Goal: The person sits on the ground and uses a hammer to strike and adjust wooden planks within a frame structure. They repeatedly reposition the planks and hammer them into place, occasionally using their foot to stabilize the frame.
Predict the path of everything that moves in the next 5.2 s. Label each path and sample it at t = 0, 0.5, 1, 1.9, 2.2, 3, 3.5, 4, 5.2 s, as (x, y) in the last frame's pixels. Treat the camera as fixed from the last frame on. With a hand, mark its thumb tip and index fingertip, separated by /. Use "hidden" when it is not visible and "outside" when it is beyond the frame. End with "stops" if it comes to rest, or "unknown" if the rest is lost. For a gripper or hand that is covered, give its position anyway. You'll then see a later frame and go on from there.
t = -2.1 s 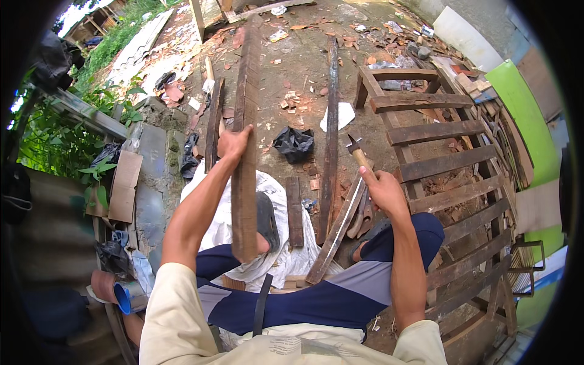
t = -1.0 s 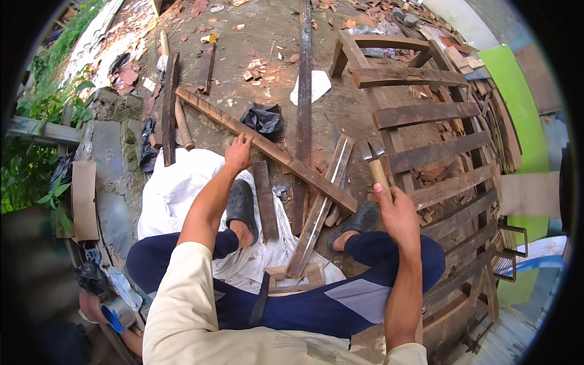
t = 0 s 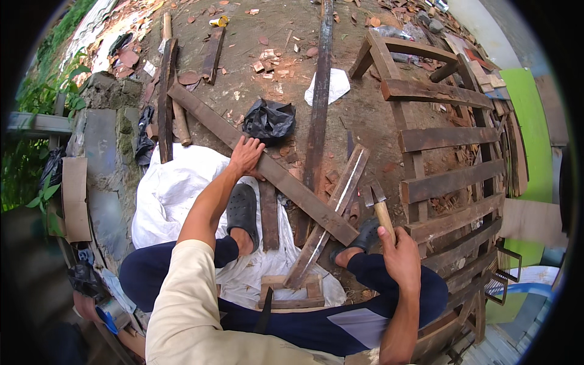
long brown wooden plank: (262, 162) (263, 163) (247, 161) (271, 157) (264, 153) (279, 155) stops
wooden-handled claw hammer: (382, 214) (379, 214) (381, 210) (389, 211) (386, 210) (374, 202) (363, 221) (355, 214) (311, 215)
short dark wooden plank: (269, 214) (269, 214) (269, 214) (269, 214) (269, 214) (269, 214) (269, 204) (277, 226) (232, 187)
left hand: (260, 180)/(262, 144) (264, 173)/(257, 151) (254, 183)/(250, 153) (265, 173)/(257, 153) (253, 169)/(245, 153) (271, 171)/(268, 150) (285, 224)/(257, 206) (289, 240)/(260, 218) (255, 212)/(226, 196)
right hand: (382, 227)/(390, 241) (380, 226)/(388, 240) (381, 224)/(391, 235) (388, 225)/(395, 235) (385, 223)/(392, 236) (373, 217)/(385, 228) (362, 232)/(378, 237) (353, 227)/(370, 230) (306, 223)/(316, 226)

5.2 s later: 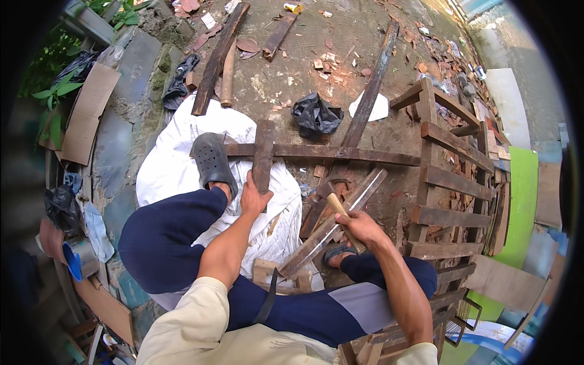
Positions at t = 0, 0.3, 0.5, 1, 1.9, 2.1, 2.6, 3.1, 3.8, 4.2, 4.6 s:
wooden-handled claw hammer: (339, 210) (341, 217) (339, 208) (298, 157) (286, 154) (287, 153) (279, 153) (293, 154) stops
wooden plank with white stripe: (336, 224) (336, 224) (336, 224) (336, 224) (336, 224) (336, 224) (336, 224) (336, 224) (338, 226) (351, 238) (344, 209)
left hand: (271, 194)/(248, 170) (278, 202)/(251, 179) (275, 196)/(250, 171) (276, 195)/(254, 170) (277, 194)/(252, 168) (278, 193)/(255, 167) (274, 193)/(250, 166) (308, 170)/(302, 146) (286, 158)/(281, 151) stops
right hand: (334, 216)/(337, 222) (332, 227)/(337, 222) (335, 219)/(349, 212) (301, 157)/(312, 171) (286, 154)/(307, 159) (286, 152)/(313, 165) (278, 153)/(309, 161) (304, 145)/(311, 156) (318, 233)/(341, 238) (332, 236)/(350, 248) (322, 222)/(340, 222)

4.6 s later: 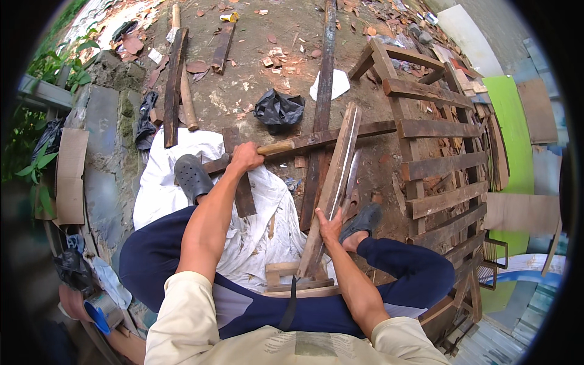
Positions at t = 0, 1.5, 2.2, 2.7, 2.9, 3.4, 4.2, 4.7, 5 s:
wooden plank with white stripe: (334, 190) (320, 170) (332, 179) (301, 172) (318, 174) (306, 173) (301, 180) (314, 191) (315, 198)
right hand: (318, 209)/(337, 205) (314, 188)/(332, 179) (322, 191)/(340, 186) (299, 201)/(316, 183) (308, 194)/(328, 180) (301, 207)/(318, 187) (298, 206)/(314, 189) (307, 210)/(327, 196) (308, 211)/(328, 199)

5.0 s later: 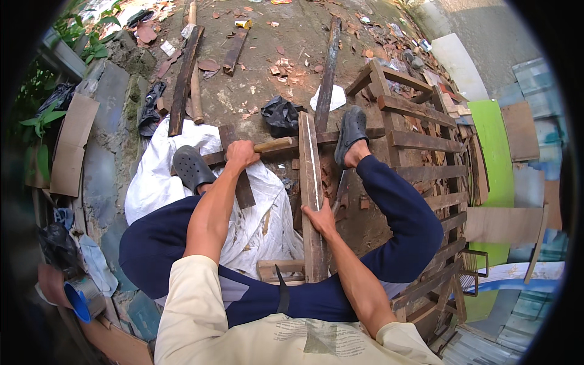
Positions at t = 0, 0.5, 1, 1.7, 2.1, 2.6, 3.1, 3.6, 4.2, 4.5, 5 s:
wooden-handled claw hammer: (265, 147) (256, 134) (249, 121) (251, 124) (246, 127) (247, 131) (249, 127) (247, 126) (251, 127) (247, 127) (246, 127)
wooden plank with white stripe: (312, 194) (305, 190) (309, 178) (295, 178) (278, 179) (292, 181) (302, 184) (272, 176) (311, 180) (295, 179) (313, 180)
left hand: (256, 153)/(250, 149) (251, 143)/(245, 140) (248, 133)/(240, 134) (248, 135)/(240, 135) stops
right hand: (304, 207)/(321, 198) (304, 198)/(299, 202) (302, 178)/(307, 176) (291, 176)/(290, 176) (283, 183)/(282, 182) (292, 196)/(292, 191) (300, 185)/(299, 186) (271, 183)/(276, 178) (311, 184)/(308, 184) (295, 191)/(298, 185) (313, 177)/(313, 176)

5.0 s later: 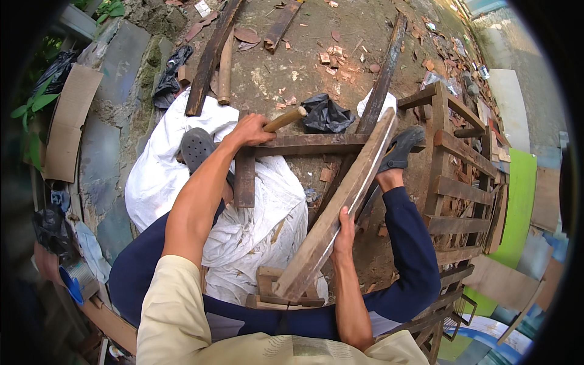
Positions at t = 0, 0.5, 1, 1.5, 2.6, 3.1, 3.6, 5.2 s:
wooden-handled claw hammer: (277, 123) (277, 121) (281, 118) (276, 135) (264, 134) (262, 133) (256, 131) (255, 125)
wooden plank with white stripe: (340, 208) (345, 203) (316, 208) (315, 212) (345, 213) (247, 191) (314, 202) (334, 189)
left hand: (273, 137)/(269, 132) (273, 133)/(267, 131) (272, 131)/(260, 131) (270, 146)/(261, 142) (259, 147)/(257, 137) (260, 147)/(259, 137) (257, 145)/(256, 137) (279, 132)/(261, 139)
right hand: (342, 208)/(341, 200) (344, 208)/(345, 199) (312, 209)/(316, 207) (311, 218)/(313, 209) (334, 228)/(315, 224) (271, 276)/(269, 218) (295, 240)/(293, 211) (317, 204)/(318, 198)

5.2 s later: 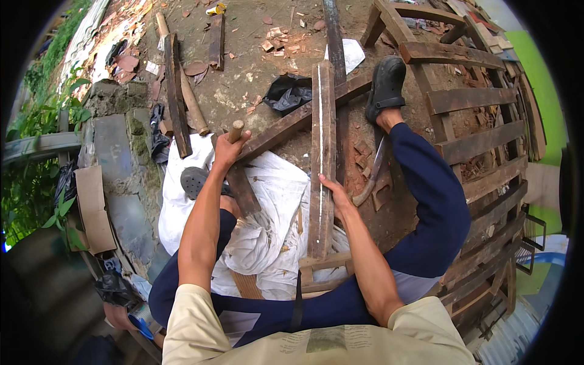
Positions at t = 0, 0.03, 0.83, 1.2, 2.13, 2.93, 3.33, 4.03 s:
wooden-handled claw hammer: (234, 135) (234, 135) (244, 132) (246, 135) (246, 125) (242, 130) (242, 130) (248, 131)
short dark wooden plank: (239, 182) (239, 182) (239, 182) (239, 182) (275, 199) (356, 156) (357, 154) (349, 171)
wooden plank with white stripe: (323, 158) (323, 158) (308, 166) (305, 159) (305, 153) (313, 154) (300, 163) (234, 200)
left hand: (250, 132)/(241, 145) (250, 132)/(241, 146) (253, 136)/(244, 137) (230, 147)/(224, 142) (248, 136)/(240, 125) (327, 166)/(299, 160) (320, 187)/(291, 174) (250, 194)/(231, 191)
right hand: (318, 179)/(325, 172) (318, 179)/(321, 175) (315, 188)/(326, 187) (298, 187)/(316, 171) (286, 222)/(294, 199) (350, 177)/(364, 170) (343, 150)/(356, 140) (253, 129)/(253, 113)

